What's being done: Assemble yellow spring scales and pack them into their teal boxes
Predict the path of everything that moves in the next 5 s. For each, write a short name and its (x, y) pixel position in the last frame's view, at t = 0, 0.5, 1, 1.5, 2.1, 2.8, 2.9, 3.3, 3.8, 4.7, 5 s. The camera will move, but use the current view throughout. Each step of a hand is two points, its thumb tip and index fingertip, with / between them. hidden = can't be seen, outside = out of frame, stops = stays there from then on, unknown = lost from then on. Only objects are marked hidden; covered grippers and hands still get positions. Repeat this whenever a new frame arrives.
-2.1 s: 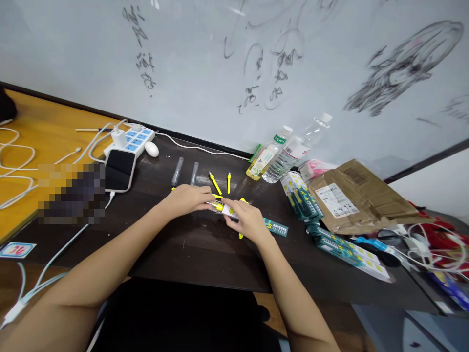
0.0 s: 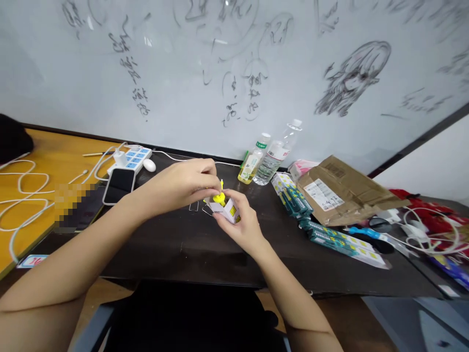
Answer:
teal and white box: (229, 212) (224, 225) (224, 232) (229, 215) (235, 215) (228, 216) (228, 215) (227, 215) (226, 215) (228, 205) (229, 205)
assembled yellow spring scale: (219, 198) (215, 194) (216, 200) (232, 189) hidden hidden hidden hidden hidden hidden hidden
left hand: (217, 190)/(216, 195) (214, 184)/(209, 188) (215, 194)/(211, 197) (233, 181)/(230, 183) (235, 180)/(235, 181) (225, 193)/(226, 194) (226, 191)/(225, 192) (228, 186)/(228, 186) (220, 186)/(223, 187) (228, 191)/(233, 175) (234, 182)/(234, 174)
right hand: (216, 215)/(221, 193) (211, 213)/(218, 197) (212, 214)/(219, 199) (224, 199)/(235, 186) (229, 202)/(242, 190) (219, 209)/(228, 198) (219, 209)/(227, 197) (214, 207)/(229, 188) (216, 206)/(233, 188) (228, 193)/(238, 175) (244, 176)/(240, 176)

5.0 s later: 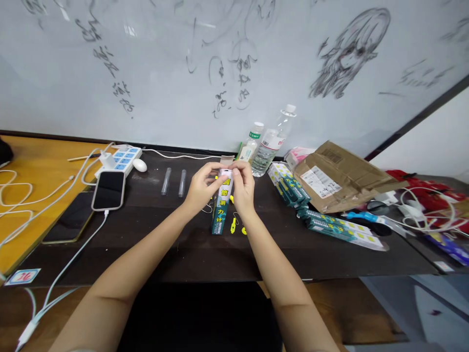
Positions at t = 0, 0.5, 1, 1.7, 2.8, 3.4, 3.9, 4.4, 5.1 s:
teal and white box: (222, 202) (221, 203) (219, 203) (219, 206) (227, 186) (215, 177) (307, 174) (293, 176) (295, 178)
left hand: (226, 178)/(226, 170) (226, 178)/(218, 164) (227, 178)/(219, 163) (229, 180)/(224, 166) (225, 220)/(222, 192) (219, 211)/(214, 187) (222, 216)/(226, 197) (220, 215)/(225, 200) (202, 194)/(204, 195)
right hand: (236, 170)/(232, 171) (234, 165)/(227, 162) (231, 166)/(224, 165) (234, 173)/(226, 171) (227, 183)/(227, 184) (217, 188)/(217, 183) (307, 186)/(315, 185) (297, 185)/(311, 177) (229, 194)/(229, 195)

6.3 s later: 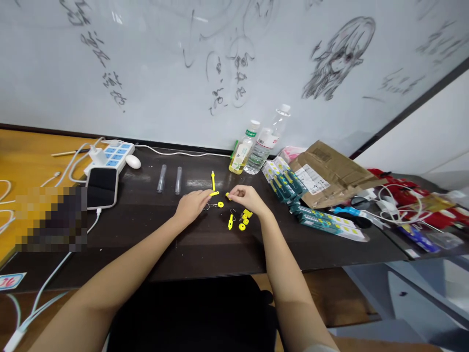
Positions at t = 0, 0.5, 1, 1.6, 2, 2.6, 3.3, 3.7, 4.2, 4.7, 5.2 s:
yellow rod with spring: (213, 194) (205, 193) (209, 196) (206, 201) (207, 213) (211, 199) (212, 199) (211, 199) (209, 199) (210, 197) (206, 209)
round yellow cap: (221, 204) (221, 204) (218, 194) (216, 198) (216, 197) (216, 196) (216, 197) (214, 198) (213, 197) (212, 195) (215, 199)
left hand: (210, 197)/(214, 193) (207, 195)/(209, 194) (210, 198)/(211, 201) (212, 201)/(212, 206) (218, 199)/(217, 207) (217, 198)/(215, 206) (214, 200)/(214, 206) (214, 201)/(212, 206) (211, 200)/(210, 205) (211, 197)/(211, 203) (217, 199)/(216, 207)
right hand: (228, 197)/(230, 197) (223, 207)/(219, 204) (218, 198)/(216, 191) (217, 202)/(214, 196) (217, 198)/(213, 195) (215, 199)/(215, 195) (218, 197)/(218, 195) (216, 196)/(217, 198) (233, 202)/(234, 203) (240, 210)/(232, 207) (215, 201)/(214, 198)

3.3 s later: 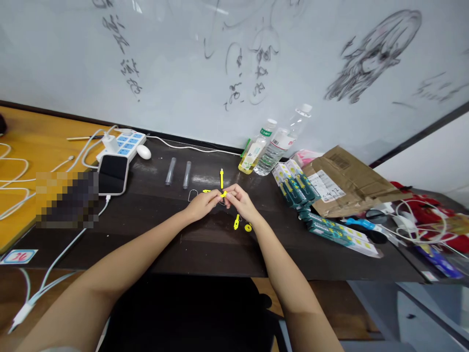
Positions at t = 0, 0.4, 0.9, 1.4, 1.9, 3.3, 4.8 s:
yellow rod with spring: (219, 197) (218, 197) (216, 196) (217, 194) (212, 206) (215, 189) (212, 186)
left hand: (221, 198)/(221, 203) (221, 199)/(219, 204) (218, 198)/(217, 202) (218, 195)/(217, 201) (225, 198)/(222, 205) (222, 191)/(220, 195) (213, 183)/(215, 187)
right hand: (226, 195)/(226, 193) (224, 194)/(224, 196) (240, 201)/(241, 203) (247, 211)/(238, 207) (222, 199)/(222, 195) (221, 196)/(227, 197) (218, 201)/(225, 197)

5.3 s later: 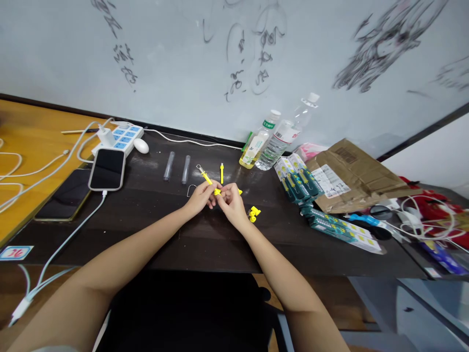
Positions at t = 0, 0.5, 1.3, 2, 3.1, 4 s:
small yellow hook connector: (236, 219) (236, 219) (231, 218) (229, 220) hidden (210, 210)
left hand: (219, 185)/(221, 189) (211, 180)/(213, 187) (216, 186)/(215, 193) stops
right hand: (217, 197)/(222, 193) (247, 210)/(237, 209) (242, 202)/(240, 203) (219, 195)/(217, 199) (227, 213)/(222, 209) (215, 202)/(219, 196)

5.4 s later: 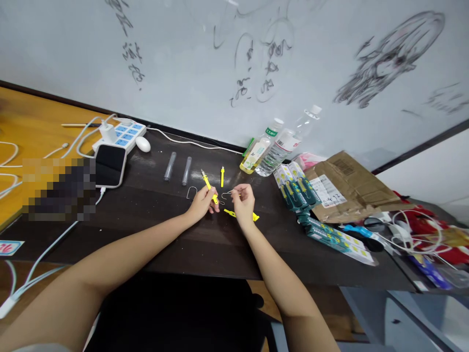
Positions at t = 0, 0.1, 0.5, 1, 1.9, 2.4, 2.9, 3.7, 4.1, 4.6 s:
metal wire hook: (226, 195) (223, 199) (216, 200) (216, 201) (214, 203) (214, 203) (215, 203) (221, 198) stops
right hand: (234, 190)/(235, 191) (228, 193)/(228, 194) (217, 201)/(219, 200) (217, 202)/(217, 199) (217, 203)/(222, 208) (216, 204)/(221, 210) (216, 205)/(218, 210) (222, 198)/(226, 204) stops

